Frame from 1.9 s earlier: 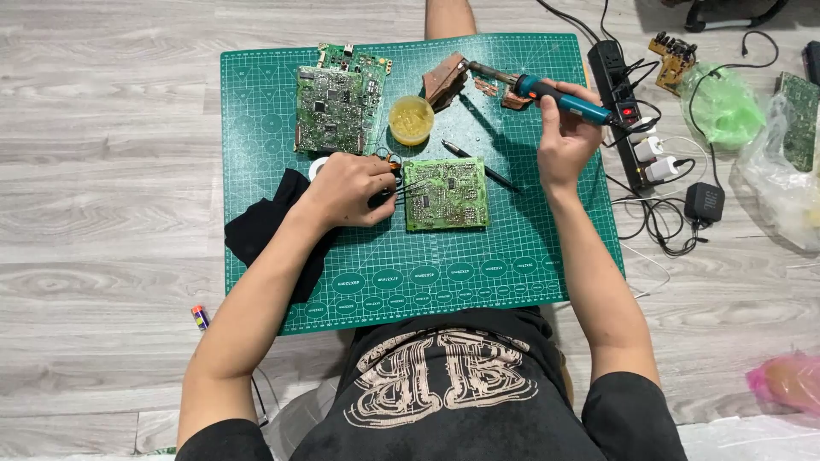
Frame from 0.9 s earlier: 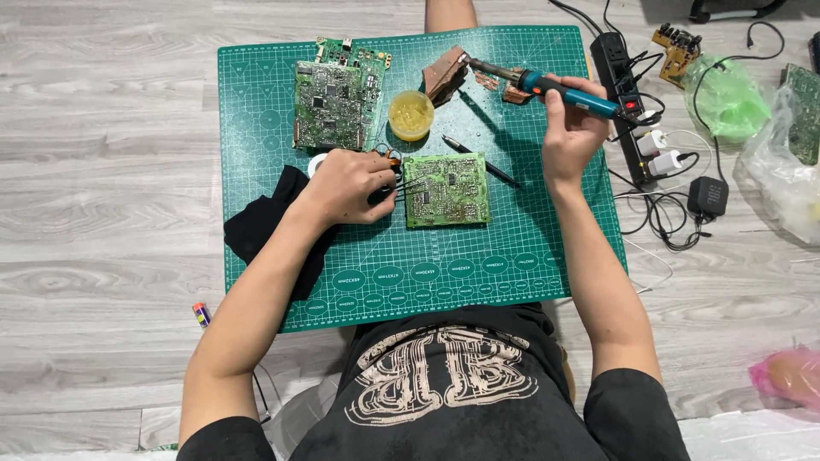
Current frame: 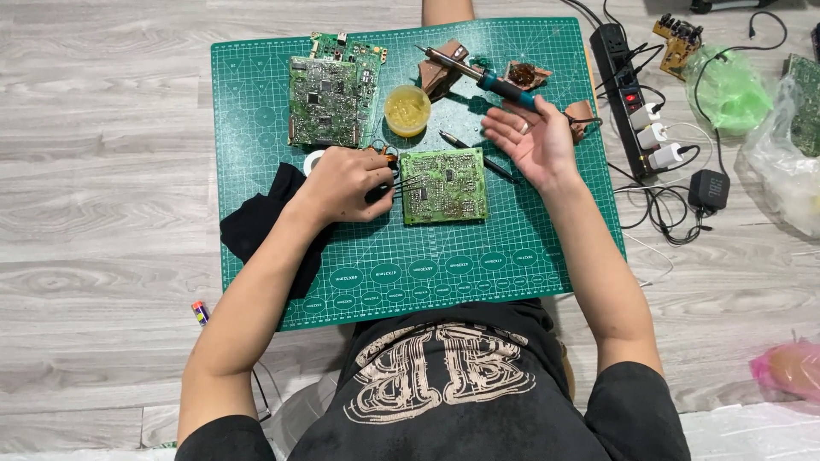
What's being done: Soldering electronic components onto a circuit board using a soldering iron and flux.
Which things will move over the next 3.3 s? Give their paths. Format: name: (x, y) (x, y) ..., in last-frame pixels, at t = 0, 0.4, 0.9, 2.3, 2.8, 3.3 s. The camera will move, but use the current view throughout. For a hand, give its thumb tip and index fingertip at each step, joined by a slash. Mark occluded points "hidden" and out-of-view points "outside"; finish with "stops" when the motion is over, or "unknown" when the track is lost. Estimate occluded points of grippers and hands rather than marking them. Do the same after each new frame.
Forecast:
right hand: (542, 95)/(507, 103) (532, 101)/(500, 111) (617, 228)/(625, 241) (596, 226)/(649, 202) (600, 221)/(629, 214) (603, 222)/(634, 213)

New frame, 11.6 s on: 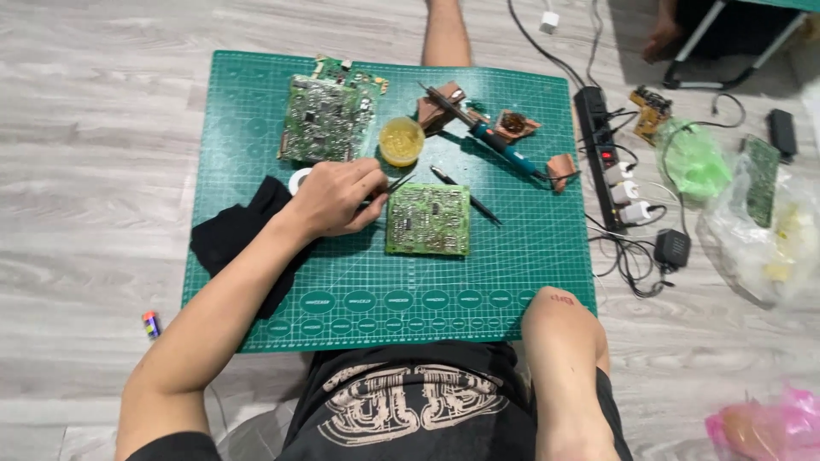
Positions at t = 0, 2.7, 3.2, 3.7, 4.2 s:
teal soldering iron: (486, 134) (486, 134) (483, 137) (486, 142) (563, 109)

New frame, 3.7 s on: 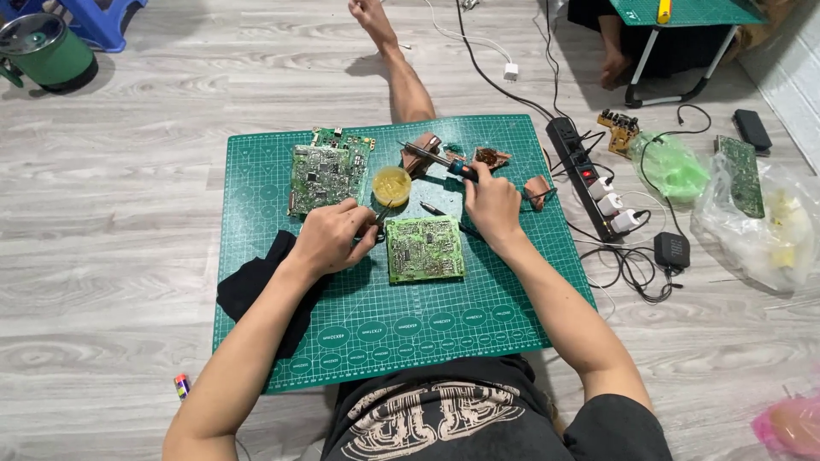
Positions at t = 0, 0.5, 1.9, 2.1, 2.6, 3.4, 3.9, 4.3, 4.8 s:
teal soldering iron: (465, 172) (519, 132) (553, 155) (554, 154) (553, 158) (532, 156) (499, 166) stops
left hand: (374, 227)/(369, 224) (374, 221)/(367, 220) (367, 212)/(360, 215) (367, 213)/(360, 215) (367, 216)/(360, 215) (361, 217)/(355, 214) (367, 217)/(361, 215) stops
right hand: (468, 182)/(473, 168) (524, 141)/(522, 123) (561, 137)/(565, 147) (564, 140)/(570, 145) (564, 146)/(569, 149) (540, 141)/(540, 142) (506, 152)/(495, 159) (501, 152)/(491, 158) (500, 154)/(490, 161)

